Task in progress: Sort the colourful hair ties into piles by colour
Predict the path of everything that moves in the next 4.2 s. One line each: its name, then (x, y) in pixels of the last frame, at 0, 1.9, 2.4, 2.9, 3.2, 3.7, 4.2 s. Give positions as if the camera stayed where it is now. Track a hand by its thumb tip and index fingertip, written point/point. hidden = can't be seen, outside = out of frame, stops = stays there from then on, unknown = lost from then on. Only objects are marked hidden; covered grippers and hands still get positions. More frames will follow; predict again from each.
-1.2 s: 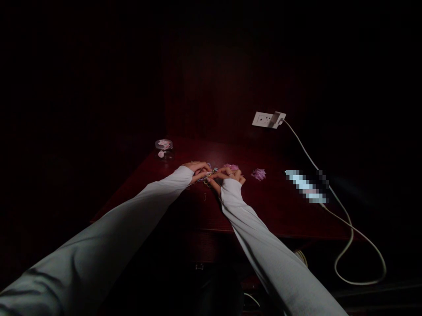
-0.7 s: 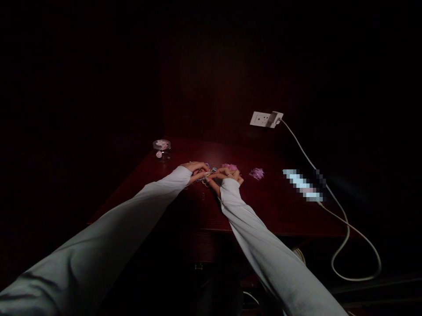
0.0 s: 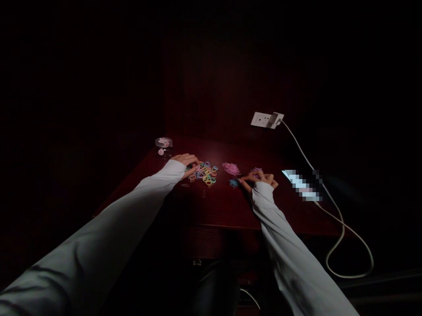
left hand: (196, 165)/(197, 167) (201, 167)/(198, 170) (209, 169)/(204, 173) (204, 168)/(202, 171) (201, 167)/(199, 169) (201, 167)/(199, 170) (197, 166)/(196, 167)
right hand: (240, 175)/(241, 180) (236, 174)/(235, 177) (210, 176)/(211, 173) (232, 173)/(232, 175) (244, 175)/(244, 177) (240, 177)/(239, 179) (242, 174)/(241, 176)

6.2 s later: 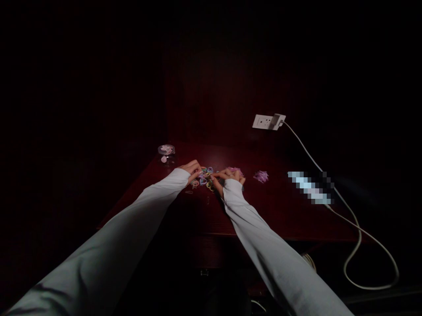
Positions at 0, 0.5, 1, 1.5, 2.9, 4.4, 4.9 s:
left hand: (200, 170)/(199, 175) (203, 172)/(201, 176) (204, 173)/(201, 178) (201, 172)/(199, 175) (201, 182)/(200, 179) (202, 185)/(201, 182) (202, 179)/(201, 179)
right hand: (211, 174)/(209, 176) (205, 173)/(204, 175) (206, 172)/(206, 175) (210, 174)/(210, 178) (246, 178)/(246, 183) stops

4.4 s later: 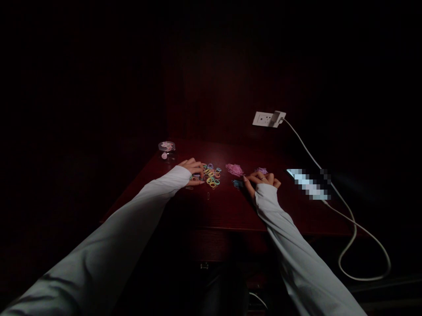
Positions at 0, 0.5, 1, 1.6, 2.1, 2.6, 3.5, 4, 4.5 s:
blue hair tie: hidden hidden hidden hidden hidden hidden (214, 174) (242, 175) (239, 182)
left hand: (203, 181)/(201, 179) (202, 175)/(201, 176) (205, 172)/(203, 172) (207, 170)/(205, 171) (209, 174)/(209, 174) (209, 173)/(207, 176) stops
right hand: (244, 176)/(243, 180) (243, 176)/(242, 180) (224, 174)/(223, 175) (208, 173)/(208, 174) (209, 175)/(210, 178) (210, 174)/(211, 178) (215, 172)/(213, 176) (242, 174)/(241, 175) (243, 180)/(242, 179)

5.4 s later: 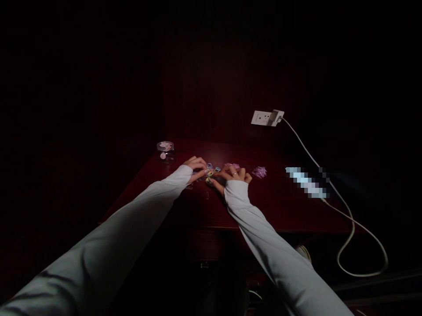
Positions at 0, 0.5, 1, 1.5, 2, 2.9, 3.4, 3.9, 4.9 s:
blue hair tie: hidden (213, 177) (236, 179) hidden hidden hidden hidden hidden hidden
left hand: (208, 170)/(206, 174) (208, 171)/(206, 174) (201, 165)/(200, 168) (202, 167)/(201, 170) (193, 155)/(192, 162) (194, 166)/(193, 169) (195, 168)/(194, 171) (196, 167)/(195, 170) (203, 168)/(205, 170)
right hand: (211, 176)/(214, 175) (214, 176)/(215, 177) (240, 176)/(241, 177) (238, 177)/(240, 178) (209, 177)/(210, 175) (197, 177)/(201, 177) (201, 175)/(203, 177) (199, 177)/(201, 176) (211, 170)/(212, 174)

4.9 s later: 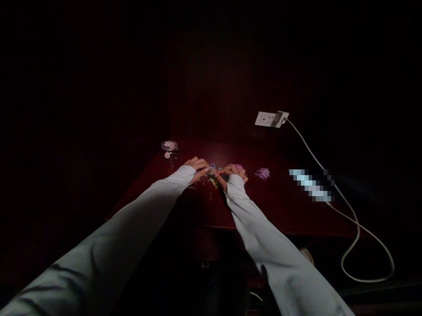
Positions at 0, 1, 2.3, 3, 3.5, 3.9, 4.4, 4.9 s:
blue hair tie: hidden (211, 173) (245, 181) hidden hidden hidden hidden hidden
blue hair tie: hidden hidden hidden hidden hidden hidden (218, 177) (226, 175)
right hand: (215, 170)/(216, 175) (214, 170)/(214, 175) (247, 178)/(248, 181) (250, 177)/(250, 180) (219, 173)/(219, 172) (216, 176)/(216, 177) (220, 175)/(221, 173) (229, 173)/(229, 176)

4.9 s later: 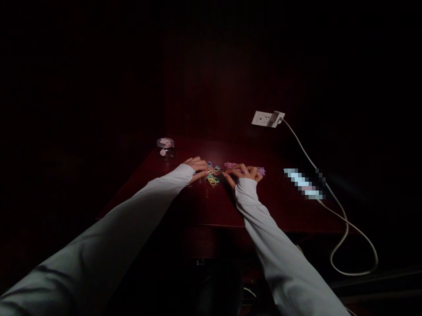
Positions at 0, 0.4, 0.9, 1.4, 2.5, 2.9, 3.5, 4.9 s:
blue hair tie: (223, 173) (235, 181) hidden hidden hidden hidden hidden hidden
blue hair tie: hidden hidden hidden hidden hidden hidden (212, 171) (239, 171)
left hand: (208, 172)/(207, 174) (207, 173)/(205, 175) (206, 170)/(203, 172) (201, 166)/(200, 166) (201, 167)/(201, 168) (202, 166)/(203, 166) (208, 169)/(205, 172) (208, 169)/(206, 173)
right hand: (225, 171)/(225, 174) (237, 179)/(240, 180) (238, 173)/(238, 174) (216, 170)/(217, 169) (215, 171)/(216, 173) (214, 169)/(215, 171) (213, 170)/(214, 172) (241, 168)/(240, 172)

